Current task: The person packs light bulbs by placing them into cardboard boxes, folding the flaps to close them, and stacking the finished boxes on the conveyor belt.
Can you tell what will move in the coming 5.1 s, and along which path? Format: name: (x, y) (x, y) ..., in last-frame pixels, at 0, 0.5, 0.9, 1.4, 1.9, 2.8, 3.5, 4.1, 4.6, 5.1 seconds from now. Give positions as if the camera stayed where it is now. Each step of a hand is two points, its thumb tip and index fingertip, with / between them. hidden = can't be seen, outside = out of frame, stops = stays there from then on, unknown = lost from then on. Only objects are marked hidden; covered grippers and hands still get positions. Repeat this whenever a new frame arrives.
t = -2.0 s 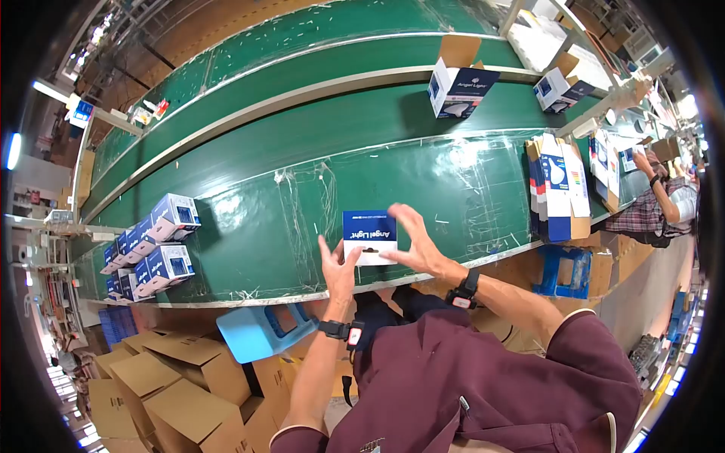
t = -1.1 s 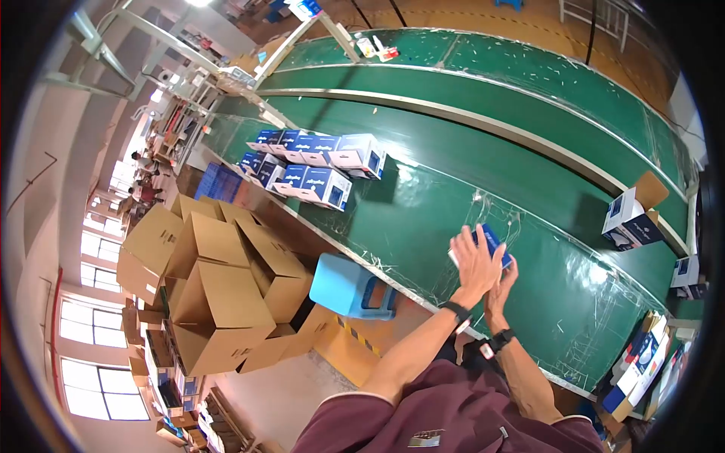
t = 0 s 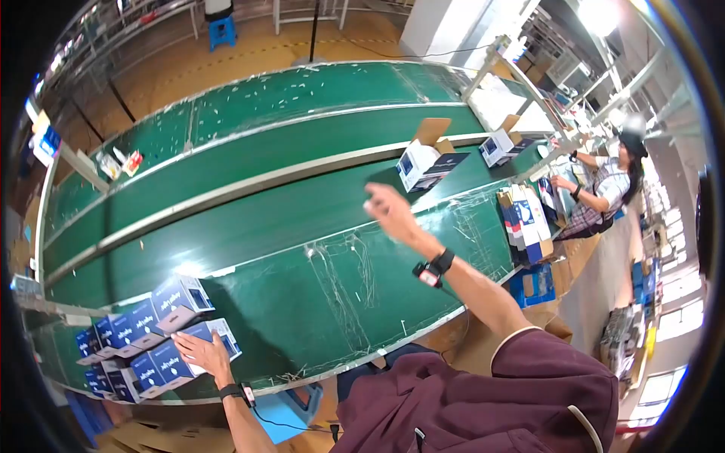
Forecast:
blue and white light bulb box: (426, 163) (398, 174) (382, 257) (378, 265) (384, 261) (398, 251) (401, 258) (392, 282) (403, 276) (398, 283)
left hand: (212, 333)/(176, 333) (245, 320)/(202, 329) (430, 276)/(442, 248) (435, 258)/(432, 273) (433, 277)/(433, 277) (435, 294)/(430, 259) (427, 296)/(418, 294) (430, 312)/(429, 290) (429, 312)/(424, 286) (422, 319)/(408, 305)
right hand: (367, 208)/(368, 189) (457, 182)/(451, 178) (470, 229)/(461, 231) (446, 278)/(454, 267) (451, 281)/(462, 252) (433, 260)/(427, 250) (443, 288)/(444, 285) (423, 276)/(412, 261) (443, 284)/(423, 275) (433, 300)/(423, 297)

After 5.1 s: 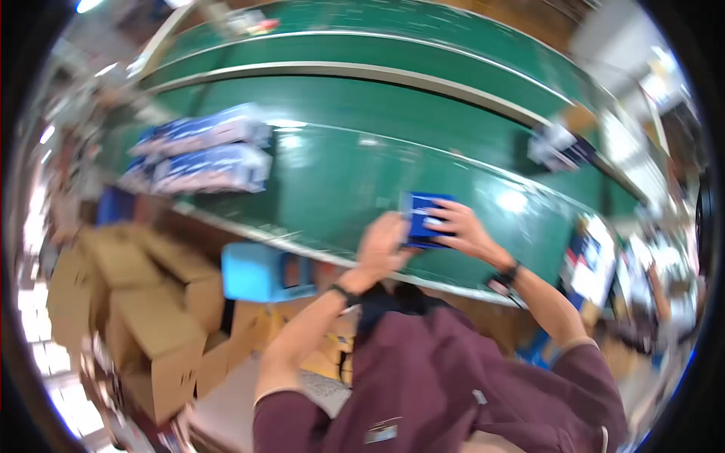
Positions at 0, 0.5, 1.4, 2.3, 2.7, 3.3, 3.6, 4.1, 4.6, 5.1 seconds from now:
blue and white light bulb box: (428, 220) (427, 220) (365, 185) (297, 140) (287, 142) (281, 143) stops
blue and white light bulb box: (561, 145) (561, 145) (561, 145) (561, 145) (527, 112) (518, 151) (522, 227) (566, 266) (525, 253) (456, 269)
left hand: (413, 251)/(408, 223) (419, 245)/(415, 214) (397, 182)/(356, 155) (318, 136)/(291, 115) (289, 132)/(265, 113) (423, 155)/(425, 99) (471, 234)/(479, 228) (552, 218)/(551, 229) (530, 221)/(529, 229) (482, 253)/(486, 257)
right hand: (437, 241)/(428, 229) (445, 262)/(441, 240) (412, 185)/(391, 178) (407, 201)/(399, 204) (514, 134)/(535, 132) (548, 180)/(546, 171) (523, 209)/(520, 197) (558, 249)/(568, 241) (521, 228)/(537, 227) (453, 256)/(487, 239)

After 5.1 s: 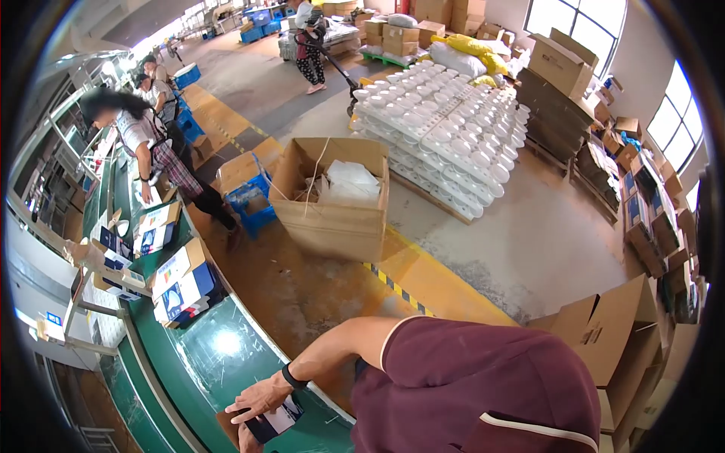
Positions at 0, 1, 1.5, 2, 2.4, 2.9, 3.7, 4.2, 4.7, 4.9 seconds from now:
blue and white light bulb box: (270, 417) (274, 417) (276, 420) (272, 419) (279, 427) (278, 428) (277, 428) (285, 423) (276, 407) (273, 407)
left hand: (248, 398)/(247, 389) (281, 452)/outside (288, 427)/(277, 429) (288, 426)/(275, 424) (290, 440)/(269, 432) (288, 433)/(267, 426) (289, 439)/(269, 443) (294, 438)/(272, 445) (274, 438)/(275, 438) (272, 438)/(275, 444)
right hand: (271, 415)/(235, 424) (241, 435)/(238, 437) (291, 425)/(282, 421) (280, 405)/(274, 406) (267, 424)/(250, 412) (228, 445)/(239, 441) (272, 438)/(261, 440) (289, 421)/(277, 428) (263, 420)/(235, 408) (258, 423)/(246, 413)

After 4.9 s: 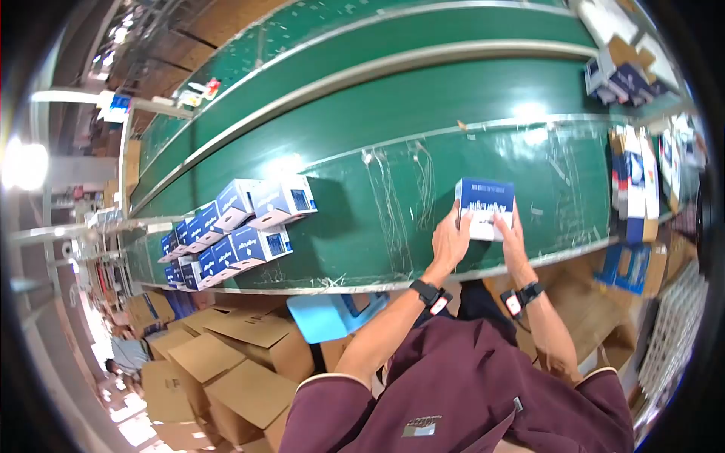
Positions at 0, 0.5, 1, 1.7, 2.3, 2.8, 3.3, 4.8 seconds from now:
blue and white light bulb box: (283, 199) (283, 199) (280, 198) (254, 193) stops
blue and white light bulb box: (485, 208) (480, 201) (348, 174) (296, 178) stops
blue and white light bulb box: (614, 77) (614, 77) (614, 77) (614, 77) (582, 75) (543, 92) (488, 204) (500, 193)
left hand: (468, 213)/(453, 196) (460, 192)/(438, 182) (264, 222)/(263, 231) (272, 209)/(272, 208) (381, 241)/(365, 227) (523, 172)/(519, 138) (511, 226)/(509, 219) (539, 221)/(536, 218)
right hand: (495, 214)/(506, 193) (484, 216)/(490, 195) (341, 180)/(355, 158) (285, 183)/(303, 166) (577, 72)/(600, 66) (604, 114)/(606, 112) (551, 212)/(558, 201) (546, 242)/(562, 221)

